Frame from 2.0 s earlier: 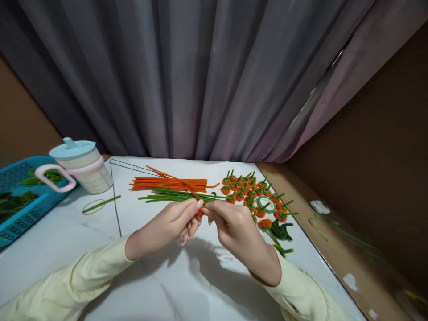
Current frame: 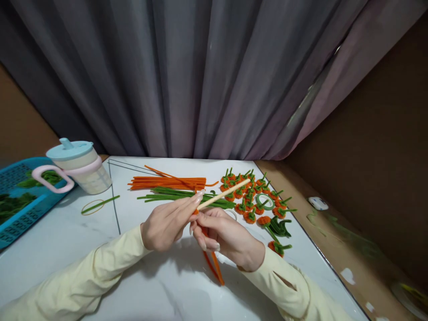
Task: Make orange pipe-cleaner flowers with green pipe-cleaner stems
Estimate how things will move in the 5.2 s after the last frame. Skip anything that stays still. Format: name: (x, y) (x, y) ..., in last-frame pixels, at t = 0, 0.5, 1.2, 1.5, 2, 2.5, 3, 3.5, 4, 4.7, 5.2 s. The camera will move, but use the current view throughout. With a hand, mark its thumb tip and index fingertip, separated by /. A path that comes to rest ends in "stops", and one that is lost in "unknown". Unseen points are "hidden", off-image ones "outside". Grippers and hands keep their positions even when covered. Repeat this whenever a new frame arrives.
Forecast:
wooden stick: (218, 197) (202, 198) (215, 218) (223, 227) (234, 250) (208, 202) (207, 214) (210, 210) (209, 215) (226, 215) (220, 204)
orange pipe cleaner: (199, 219) (196, 210) (200, 210) (198, 215) (200, 223) (203, 234) (198, 206) (201, 206) (202, 211) (195, 212) (197, 210)
left hand: (191, 217)/(205, 199) (193, 203)/(197, 199) (193, 206)/(201, 213) (194, 206)/(200, 204) (190, 215)/(213, 215) (187, 204)/(204, 200) (185, 199)/(194, 209) (200, 199)/(199, 213) (203, 204)/(190, 221) (198, 222)/(194, 219) (200, 216)/(205, 200)
right hand: (193, 213)/(193, 229) (201, 221)/(205, 236) (211, 206)/(207, 218) (202, 210)/(206, 224) (205, 220)/(203, 236) (193, 206)/(191, 228) (217, 212)/(208, 216) (205, 199)/(212, 214) (207, 204)/(213, 219) (192, 219)/(197, 238) (195, 216)/(196, 238)

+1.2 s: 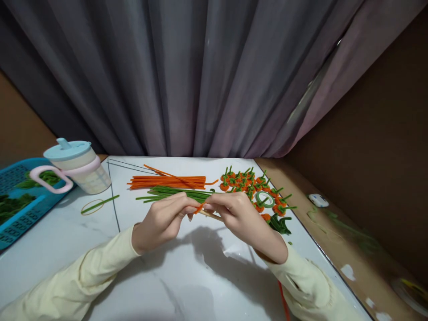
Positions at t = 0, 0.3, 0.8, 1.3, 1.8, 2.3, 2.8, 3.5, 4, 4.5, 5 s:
wooden stick: (214, 217) (223, 225) (234, 249) (207, 200) (206, 213) (209, 209) (208, 213) (225, 213) (220, 202) (208, 205) (236, 232)
orange pipe cleaner: (199, 209) (197, 213) (199, 222) (202, 232) (198, 205) (200, 204) (201, 209) (194, 211) (196, 209) (199, 210) (207, 212)
left hand: (192, 205)/(200, 212) (192, 204)/(199, 203) (189, 213)/(212, 213) (186, 203)/(203, 198) (184, 198)/(194, 208) (199, 198)/(198, 212) (202, 202)/(189, 220) (197, 220)/(193, 217) (199, 214)/(204, 199) (197, 200)/(189, 212) (202, 216)/(192, 230)
right hand: (210, 204)/(206, 217) (201, 208)/(206, 223) (204, 219)/(202, 234) (192, 205)/(191, 226) (216, 210)/(208, 215) (205, 197)/(211, 212) (206, 203)/(212, 218) (191, 217)/(196, 237) (194, 215)/(195, 237) (223, 221)/(209, 223) (222, 207)/(211, 218)

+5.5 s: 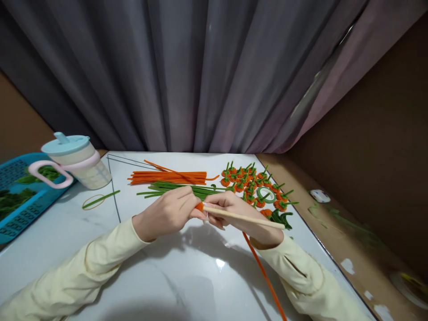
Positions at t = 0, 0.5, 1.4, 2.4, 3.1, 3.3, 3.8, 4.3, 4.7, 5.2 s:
wooden stick: (235, 216) (220, 191) (236, 218) (206, 190) (209, 198) (209, 198) (209, 200) (209, 203) (209, 205) (210, 193)
orange pipe cleaner: (200, 207) (201, 204) (207, 207) (204, 196) (198, 198) (199, 198) (201, 199) (202, 203) (205, 205) (214, 199)
left hand: (207, 212)/(193, 215) (198, 197)/(199, 199) (206, 205)/(191, 222) (199, 194)/(195, 200) (199, 206)/(199, 194) (196, 200)/(192, 203) (190, 197)/(193, 202) (193, 203)/(199, 200) (191, 206)/(210, 191) (196, 199)/(209, 193)
right hand: (201, 205)/(210, 222) (199, 208)/(205, 228) (210, 201)/(216, 213) (212, 198)/(209, 191) (231, 203)/(215, 204) (230, 203)/(215, 204) (227, 204)/(216, 207) (226, 206)/(217, 212) (228, 209)/(215, 212) (216, 198)/(215, 196)

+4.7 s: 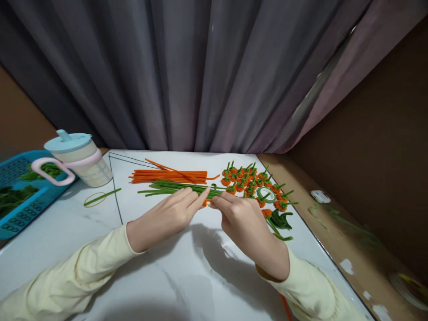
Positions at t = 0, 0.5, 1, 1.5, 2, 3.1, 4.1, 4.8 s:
wooden stick: (209, 204) (211, 192) (213, 176) (217, 198) (216, 208) (226, 208) (220, 224) (226, 219)
orange pipe cleaner: (206, 203) (214, 198) (199, 195) (199, 207) (205, 205) (197, 205) (206, 209) (195, 211)
left hand: (192, 204)/(211, 190) (197, 197)/(210, 192) (196, 181)/(194, 198) (195, 195)/(194, 207) (204, 212)/(201, 217) (202, 207)/(201, 212) (202, 205)/(186, 219) (210, 215)/(193, 219)
right hand: (229, 208)/(216, 211) (217, 197)/(216, 195) (212, 208)/(205, 216) (220, 222)/(205, 222) (227, 202)/(213, 206) (196, 206)/(203, 216) (235, 202)/(224, 208) (224, 211)/(219, 218)

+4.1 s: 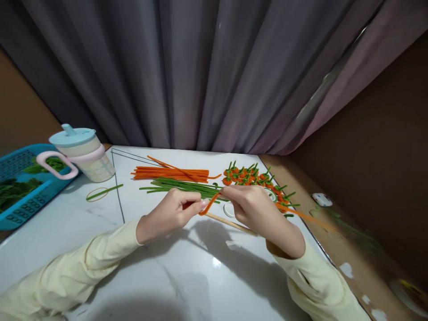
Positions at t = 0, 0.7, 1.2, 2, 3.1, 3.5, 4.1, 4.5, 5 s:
wooden stick: (223, 220) (229, 215) (223, 194) (219, 212) (228, 194) (220, 217) (229, 222) (233, 221) (226, 200)
orange pipe cleaner: (209, 206) (198, 207) (195, 203) (209, 209) (204, 204) (208, 212) (210, 213) (200, 210) (197, 202)
left hand: (205, 202)/(189, 215) (213, 210)/(197, 214) (206, 193)/(198, 205) (206, 196)/(187, 216) (201, 193)/(196, 206) (200, 207)/(194, 219) (207, 208)/(199, 225) (215, 215)/(204, 215) (202, 200)/(206, 206)
right hand: (238, 200)/(227, 205) (226, 209)/(222, 215) (215, 225)/(207, 230) (231, 200)/(222, 207) (224, 212)/(207, 207) (227, 210)/(214, 203) (212, 197)/(216, 196) (207, 198)/(213, 195) (204, 198)/(210, 196)

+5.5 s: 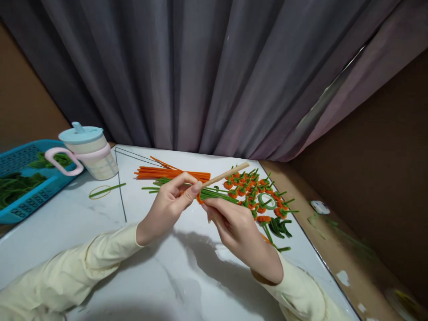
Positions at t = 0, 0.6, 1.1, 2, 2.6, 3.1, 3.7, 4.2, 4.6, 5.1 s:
wooden stick: (217, 178) (212, 219) (212, 219) (235, 242) (221, 202) (208, 213) (220, 234) (227, 239) (228, 243) (238, 244)
orange pipe cleaner: (199, 198) (208, 222) (211, 220) (198, 230) (195, 208) (197, 212) (205, 227) (202, 227) (201, 227) (209, 229)
left hand: (203, 183)/(197, 193) (209, 215)/(198, 223) (204, 215)/(196, 230) (213, 234)/(214, 232) (207, 199)/(201, 207) (201, 211)/(192, 222) (205, 221)/(197, 232) (213, 240)/(205, 237) (213, 234)/(202, 242) (210, 233)/(209, 242)
right hand: (209, 209)/(201, 213) (222, 235)/(218, 239) (227, 226)/(224, 238) (217, 229)/(216, 239) (215, 225)/(202, 222) (222, 232)/(210, 229) (212, 222)/(213, 235) (214, 224)/(216, 238) (212, 227)/(214, 236) (204, 229)/(213, 246)

